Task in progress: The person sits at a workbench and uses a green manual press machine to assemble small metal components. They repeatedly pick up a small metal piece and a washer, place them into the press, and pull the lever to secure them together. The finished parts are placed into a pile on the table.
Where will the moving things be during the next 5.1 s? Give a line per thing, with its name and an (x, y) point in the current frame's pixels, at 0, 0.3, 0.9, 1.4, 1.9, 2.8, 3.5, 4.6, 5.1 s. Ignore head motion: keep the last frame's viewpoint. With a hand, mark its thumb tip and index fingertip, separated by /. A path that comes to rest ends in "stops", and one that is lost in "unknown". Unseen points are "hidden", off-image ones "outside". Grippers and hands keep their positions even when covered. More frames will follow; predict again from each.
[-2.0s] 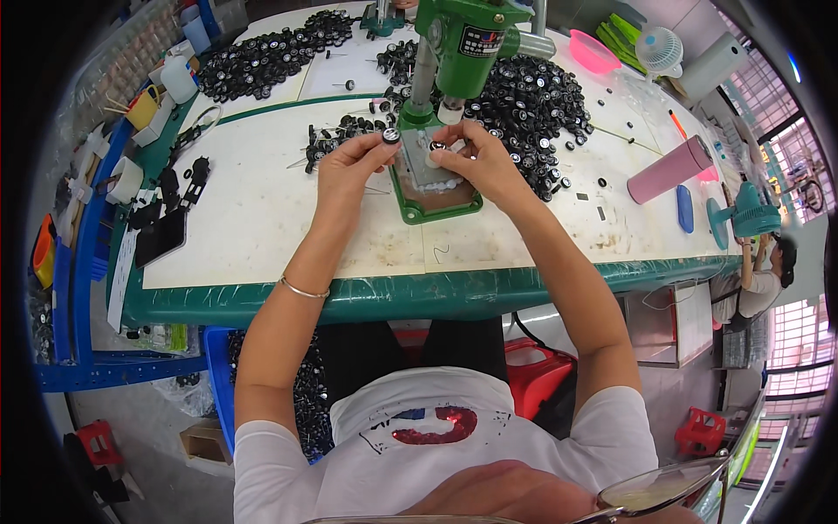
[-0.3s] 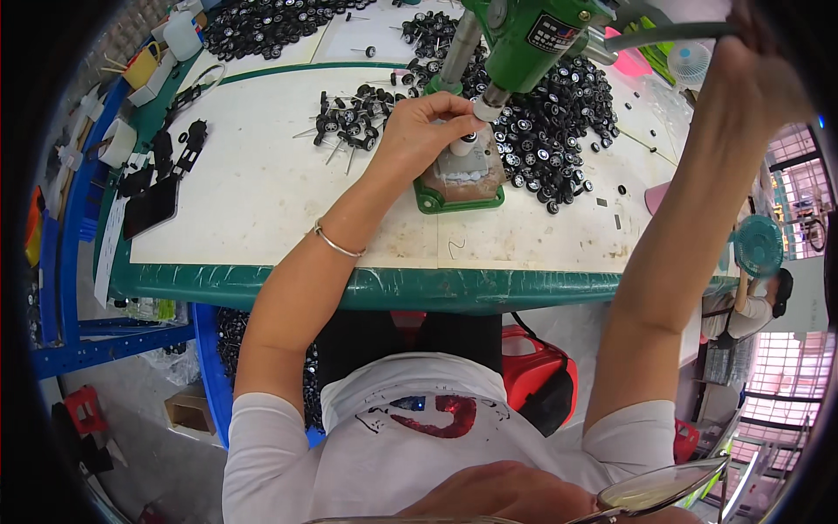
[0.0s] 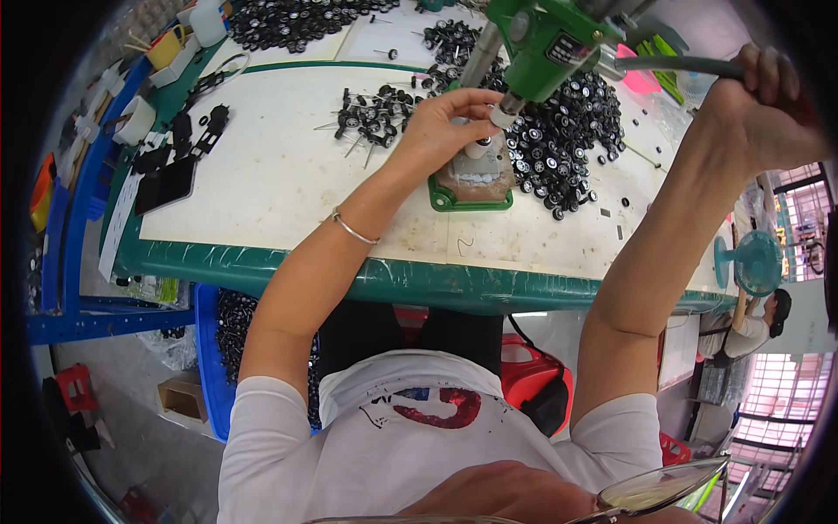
gray metal press lever: (690, 64) (665, 33) hidden hidden hidden hidden outside hidden hidden
bunch of black wheels on axles: (483, 128) (484, 126) (367, 182) (436, 129) (419, 117) (429, 129) (461, 116) stops
small black wheel: hidden hidden hidden (560, 215) (487, 134) (480, 137) stops
left hand: (494, 131)/(497, 105) (498, 129)/(500, 110) (384, 198)/(388, 183) (455, 153)/(461, 133) (445, 120)/(440, 113) (454, 133)/(454, 122) (493, 128)/(488, 119) (495, 130)/(492, 123) (494, 132)/(492, 125)

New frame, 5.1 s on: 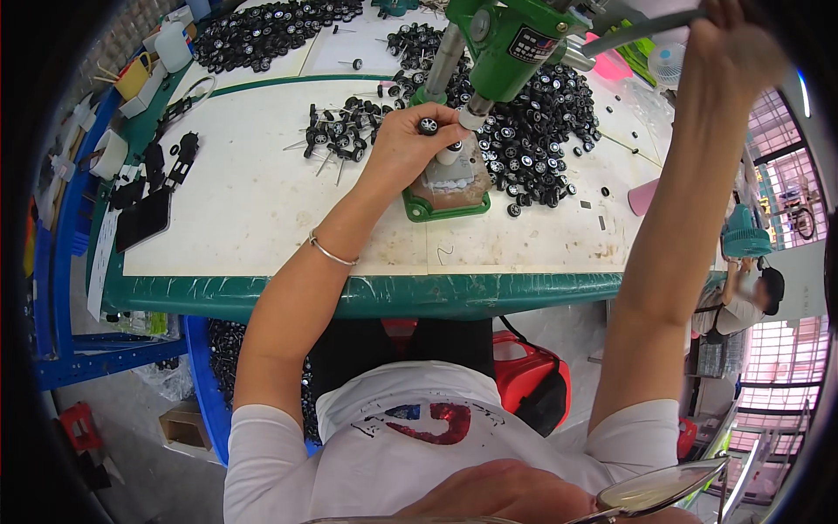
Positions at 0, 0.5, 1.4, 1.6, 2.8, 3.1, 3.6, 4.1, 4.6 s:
gray metal press lever: hidden (643, 11) hidden hidden outside outside outside outside outside
bunch of black wheels on axles: (428, 126) (430, 128) (363, 125) (352, 120) (426, 113) (432, 118) (441, 120) (433, 122) (435, 112)
small black wheel: hidden hidden (511, 207) (510, 206) (452, 140) (452, 140) (457, 144) (453, 142) (456, 137)
left hand: (465, 133)/(462, 126) (469, 132)/(465, 109) (380, 138)/(370, 126) (380, 128)/(372, 116) (460, 126)/(454, 118) (471, 130)/(467, 119) (473, 133)/(468, 122) (464, 134)/(460, 123) (454, 116)/(457, 103)

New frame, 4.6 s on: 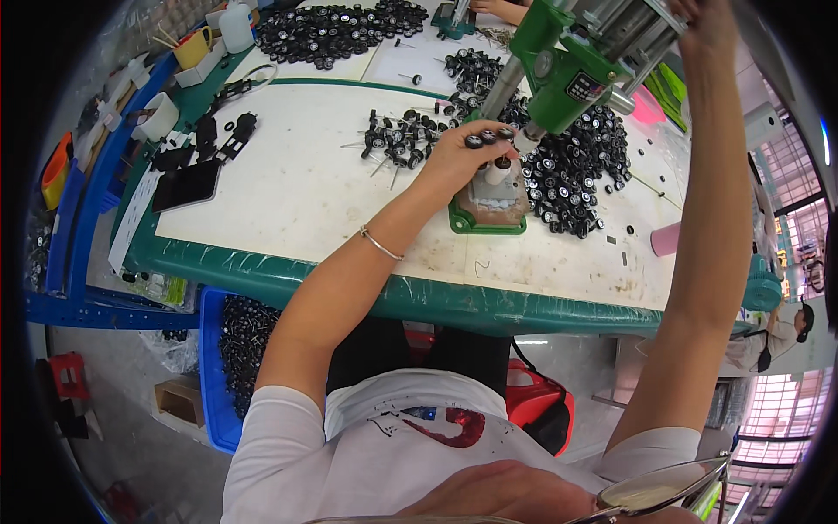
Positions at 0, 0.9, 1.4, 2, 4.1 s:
gray metal press lever: (659, 47) hidden hidden (624, 63) (692, 99)
bunch of black wheels on axles: (487, 138) (429, 145) (454, 133) (468, 143) (480, 146)
small black wheel: hidden hidden (552, 194) (494, 164) (496, 167)
left hand: (504, 143)/(506, 132) (436, 154)/(431, 138) (478, 143)/(479, 139) (491, 156)/(487, 147) (510, 162)/(500, 145)

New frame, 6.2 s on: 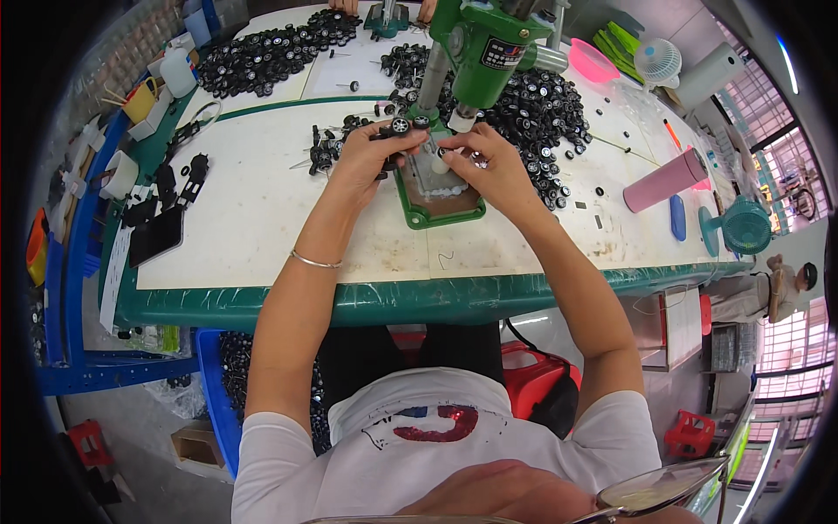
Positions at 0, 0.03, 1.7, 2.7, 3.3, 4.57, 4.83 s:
gray metal press lever: (559, 22) (559, 22) (619, 30) (568, 10) hidden (558, 18) (558, 18)
bunch of black wheels on axles: (397, 130) (397, 128) (429, 136) (365, 122) (376, 141) (366, 126) (383, 125)
small black wheel: hidden hidden hidden hidden (561, 197) (445, 152) (445, 153)
left hand: (422, 135)/(419, 132) (422, 136)/(419, 134) (458, 146)/(447, 135) (377, 132)/(370, 129) (359, 146)/(369, 135) (394, 120)/(386, 122) (399, 110)/(406, 115)

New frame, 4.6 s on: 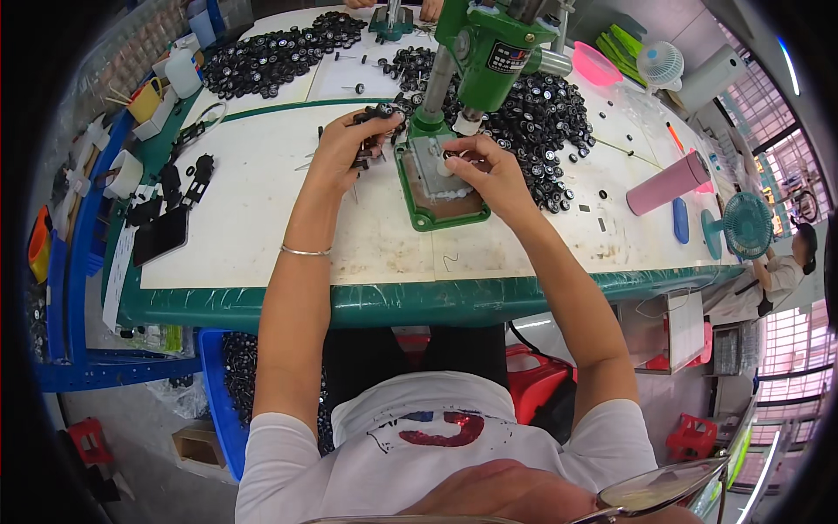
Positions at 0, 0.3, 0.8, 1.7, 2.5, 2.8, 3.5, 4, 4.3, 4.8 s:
gray metal press lever: (563, 26) (563, 26) (563, 26) hidden hidden (614, 29) (558, 28) stops
bunch of black wheels on axles: (372, 128) (389, 127) (430, 140) (431, 135) (425, 134) (434, 138) (346, 164) hidden hidden hidden
small black wheel: hidden hidden hidden hidden hidden hidden hidden hidden (551, 202) (516, 168)
left hand: (400, 123)/(392, 125) (405, 113)/(412, 118) (462, 148)/(456, 144) (460, 148)/(456, 136) (456, 149)/(451, 140) (460, 150)/(454, 139) (373, 164)/(374, 161) (227, 352)/(221, 321) (335, 196)/(326, 196) (368, 164)/(367, 159)
right hand: (451, 165)/(448, 150) (483, 155)/(481, 135) (601, 46)/(584, 39) unknown

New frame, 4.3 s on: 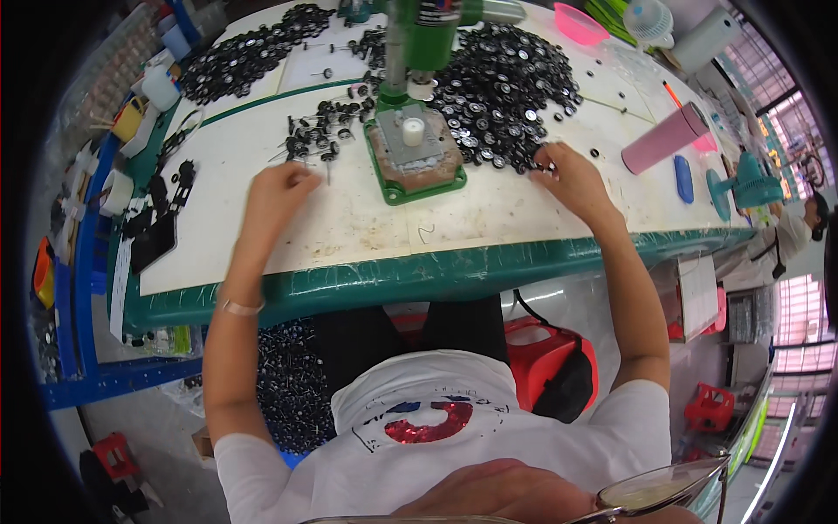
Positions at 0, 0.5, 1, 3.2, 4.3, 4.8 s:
black wheel with metal axle: hidden (343, 131) (401, 106) (417, 116) (355, 120) (341, 115)
small black wheel: (540, 166) (494, 132) (427, 129) (420, 129) hidden hidden
left hand: (312, 181)/(305, 181) (339, 145)/(339, 141) (399, 120)/(399, 113) (426, 116)/(429, 107) (349, 129)/(350, 126) (368, 120)/(359, 123)
right hand: (537, 173)/(544, 162) (497, 140)/(498, 133) (428, 124)/(443, 133) unknown

